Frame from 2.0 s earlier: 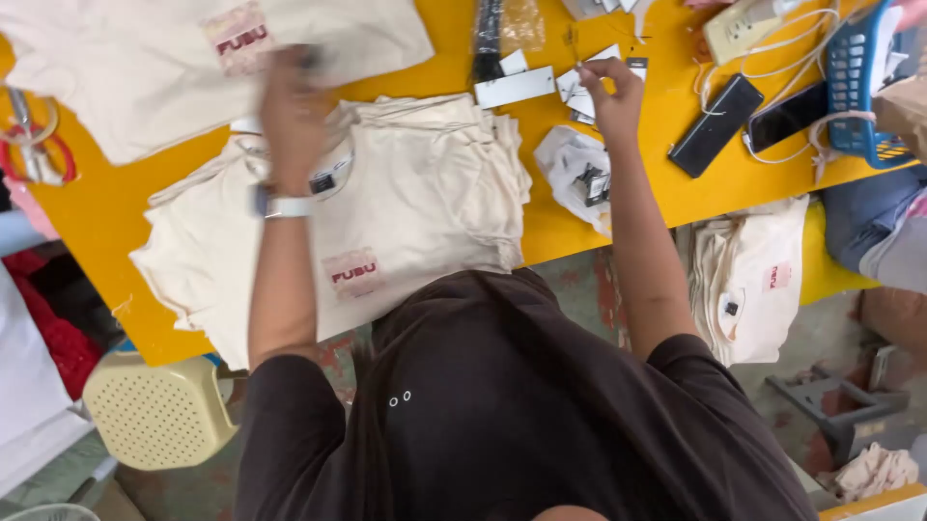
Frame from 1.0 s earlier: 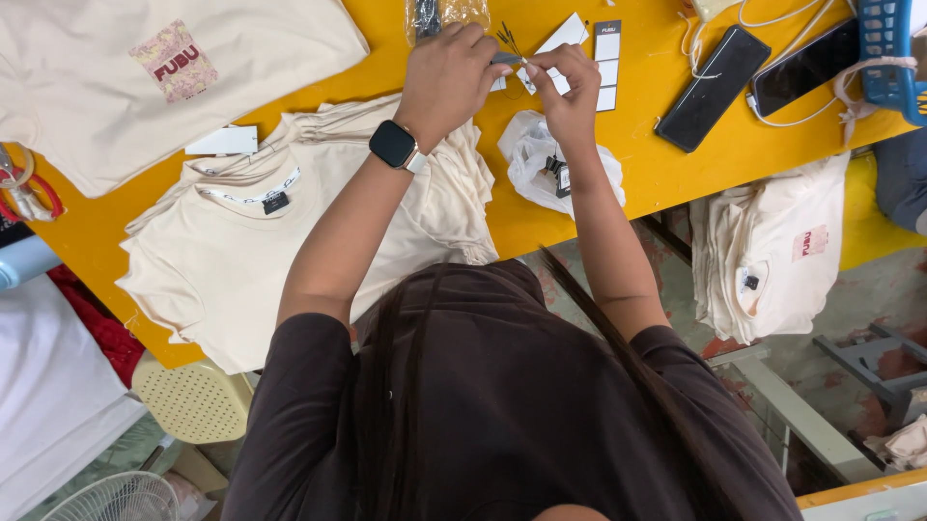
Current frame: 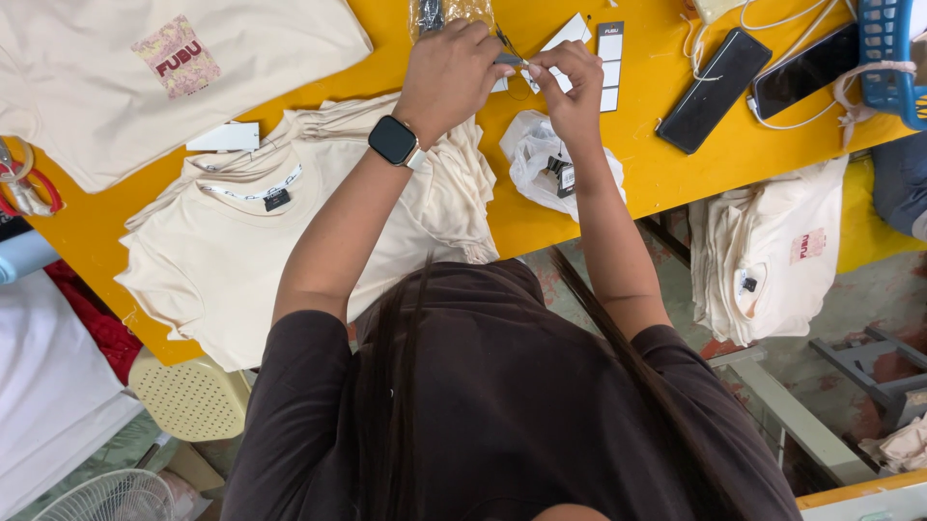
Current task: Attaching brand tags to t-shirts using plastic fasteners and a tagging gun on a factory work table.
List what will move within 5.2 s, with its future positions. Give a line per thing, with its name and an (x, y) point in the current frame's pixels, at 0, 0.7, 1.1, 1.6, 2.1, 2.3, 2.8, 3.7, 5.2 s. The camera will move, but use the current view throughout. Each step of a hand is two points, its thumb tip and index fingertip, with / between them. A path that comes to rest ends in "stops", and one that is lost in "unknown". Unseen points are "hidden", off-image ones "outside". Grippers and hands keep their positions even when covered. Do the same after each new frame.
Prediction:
black thread snips: (505, 59) (507, 61) (509, 59) (521, 60) (530, 87) (527, 71) (494, 72) (501, 62) (511, 62)
left hand: (510, 63)/(487, 61) (512, 64)/(490, 62) (513, 62)/(490, 60) (517, 60)/(511, 60) (505, 82)/(514, 76) (513, 82)/(513, 76) (512, 79)/(518, 75) (522, 67)/(527, 67) (508, 64)/(494, 61)
right hand: (529, 62)/(527, 72) (528, 63)/(530, 76) (529, 62)/(528, 75) (533, 65)/(535, 76) (541, 79)/(531, 81) (525, 75)/(527, 81) (538, 63)/(538, 71) stops

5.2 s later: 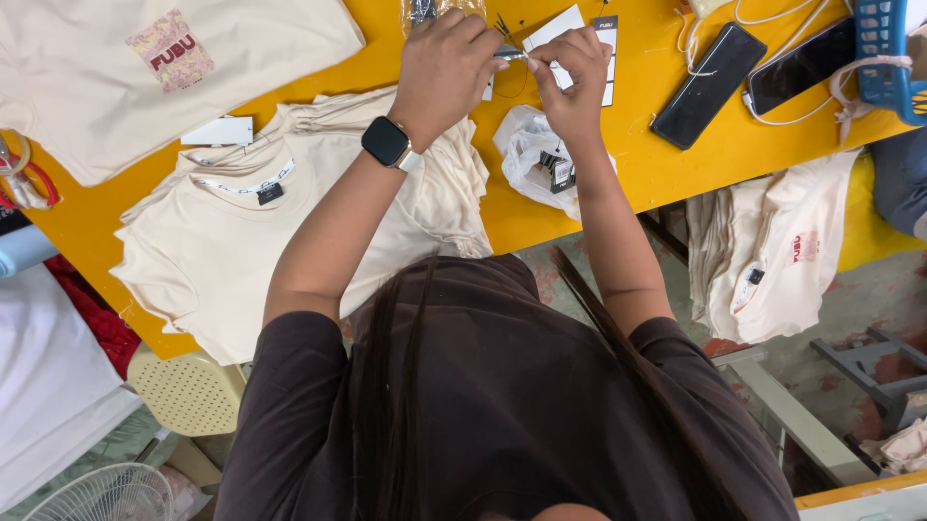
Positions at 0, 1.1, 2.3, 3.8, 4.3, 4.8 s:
small bunch of black fasteners: (507, 35) (508, 38) (510, 28) (522, 31) (526, 31) (552, 31)
left hand: (502, 56)/(488, 53) (505, 56)/(480, 55) (517, 52)/(517, 52) (520, 57)/(515, 59) (521, 64)/(518, 60) (517, 55)/(518, 62)
right hand: (528, 54)/(529, 67) (523, 57)/(526, 69) (530, 53)/(527, 61) (531, 50)/(528, 57) (532, 52)/(530, 51) (534, 47)/(535, 47)

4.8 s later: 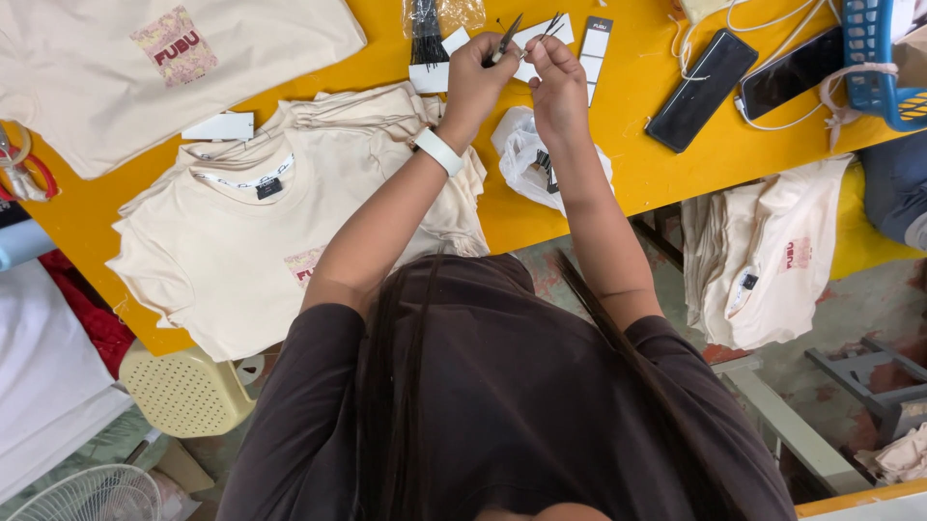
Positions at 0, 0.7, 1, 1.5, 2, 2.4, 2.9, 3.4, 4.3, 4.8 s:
black thread snips: (503, 42) (505, 41) (504, 39) (510, 58) (258, 72) (79, 218) (91, 234) stops
small bunch of black fasteners: (549, 30) (536, 20) (517, 18) (522, 37) (517, 42) (513, 47) (507, 53) (509, 40) (512, 15) (509, 15)
left hand: (515, 53)/(516, 60) (521, 49)/(519, 49) (512, 45)/(502, 55) (528, 72)/(525, 61) (267, 91)/(251, 62) (79, 218)/(70, 213) (484, 53)/(486, 54) (524, 46)/(527, 49) (528, 35)/(522, 50) (516, 48)/(517, 49)
right hand: (532, 46)/(533, 46) (515, 65)/(528, 51) (514, 58)/(516, 63) (528, 66)/(532, 72) (545, 40)/(548, 41) (541, 40)/(547, 41) (512, 51)/(519, 70) (543, 61)/(545, 68) (532, 43)/(534, 56) (528, 46)/(531, 51)

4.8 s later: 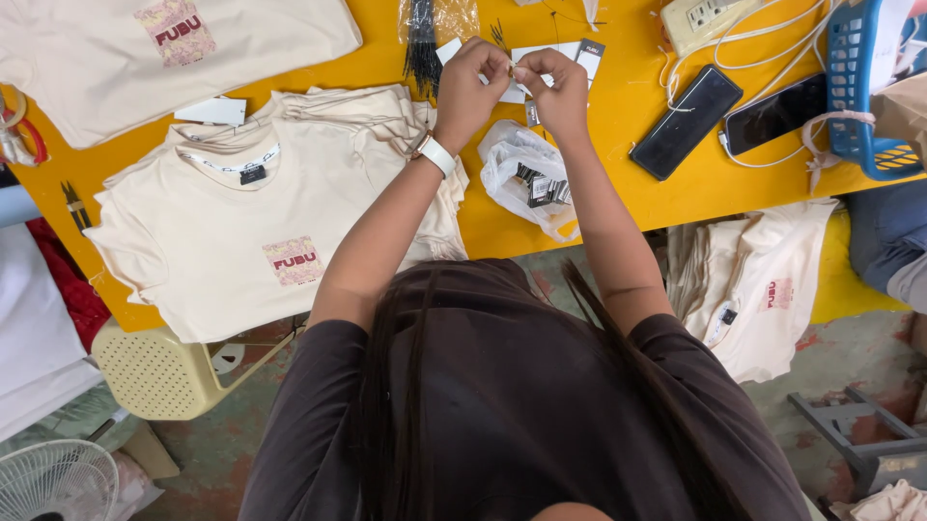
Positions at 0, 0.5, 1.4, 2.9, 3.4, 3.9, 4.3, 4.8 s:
small bunch of black fasteners: (500, 39) (507, 46) (517, 56) hidden hidden hidden hidden hidden
long white FUBU hang tag: (513, 94) (513, 94) (513, 94) (513, 94) (559, 44) (497, 85) (465, 180) (388, 195)
single black string fastener: hidden hidden hidden hidden hidden (574, 45) (519, 85) (489, 62)
left hand: (504, 70)/(504, 71) (500, 62)/(502, 69) outside/(379, 25) (311, 195)/(311, 182) (547, 49)/(551, 51) (508, 90)/(519, 73) (480, 178)/(485, 161) (396, 199)/(396, 163)
right hand: (516, 70)/(519, 75) (514, 67)/(516, 75) (539, 63)/(537, 75) (663, 19)/(650, 20) outside (601, 31)/(602, 45) (540, 76)/(532, 68) (470, 83)/(466, 74)

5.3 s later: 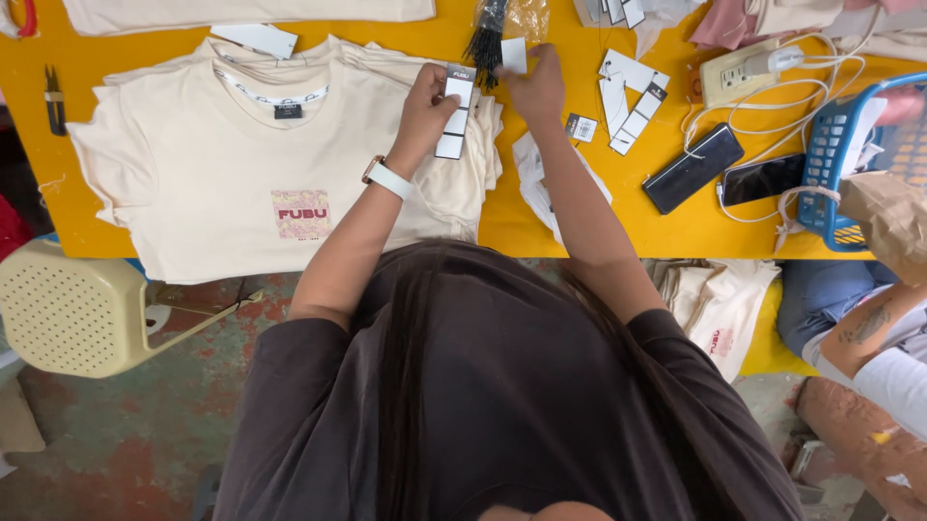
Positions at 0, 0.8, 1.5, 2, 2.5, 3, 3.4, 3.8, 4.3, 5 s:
long white FUBU hang tag: (455, 113) (460, 175) (273, 239) (209, 249) (209, 232) (187, 184) (201, 178) (214, 171) (442, 254) (588, 286)
small square tag: (513, 55) (476, 141) (311, 199) (258, 204) hidden hidden hidden hidden hidden hidden
single black string fastener: hidden hidden (336, 195) (258, 205) (274, 186) (356, 159) hidden hidden hidden (645, 235)
left hand: (455, 97)/(450, 86) (470, 143)/(462, 140) (308, 194)/(304, 192) (261, 205)/(252, 204) (255, 196)/(252, 199) (289, 196)/(283, 198) (285, 182)/(282, 182) (311, 193)/(315, 192) (471, 265)/(470, 264) (643, 265)/(640, 264)
right hand: (496, 66)/(529, 55) (477, 151)/(490, 160) (331, 192)/(325, 189) (257, 202)/(257, 206) (278, 185)/(286, 172) (325, 180)/(320, 174) (327, 169)/(318, 159) (361, 173)/(357, 156) (472, 223)/(477, 210) (620, 252)/(630, 219)

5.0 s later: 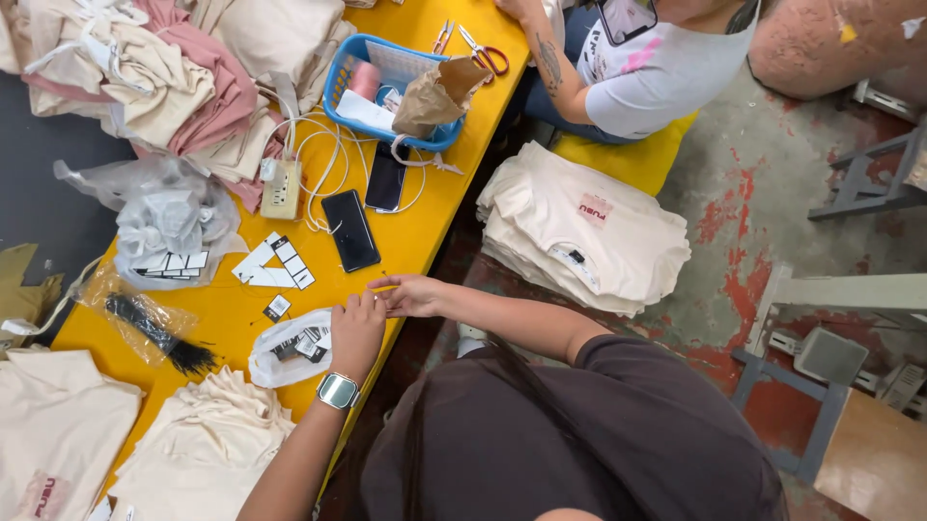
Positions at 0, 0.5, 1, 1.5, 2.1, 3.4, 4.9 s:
long white FUBU hang tag: (315, 379) (377, 311) hidden hidden hidden outside outside
single black string fastener: (385, 278) (476, 282) hidden hidden (405, 256) outside (131, 520)
left hand: (376, 305)/(376, 305) (423, 274)/(425, 273) (433, 230)/(437, 223) (430, 239)/(432, 234) (349, 296)/(349, 304) outside outside
right hand: (385, 306)/(368, 284) (423, 272)/(411, 251) (597, 6)/outside outside (371, 294)/(368, 292) (143, 511)/(157, 506) (136, 516)/outside

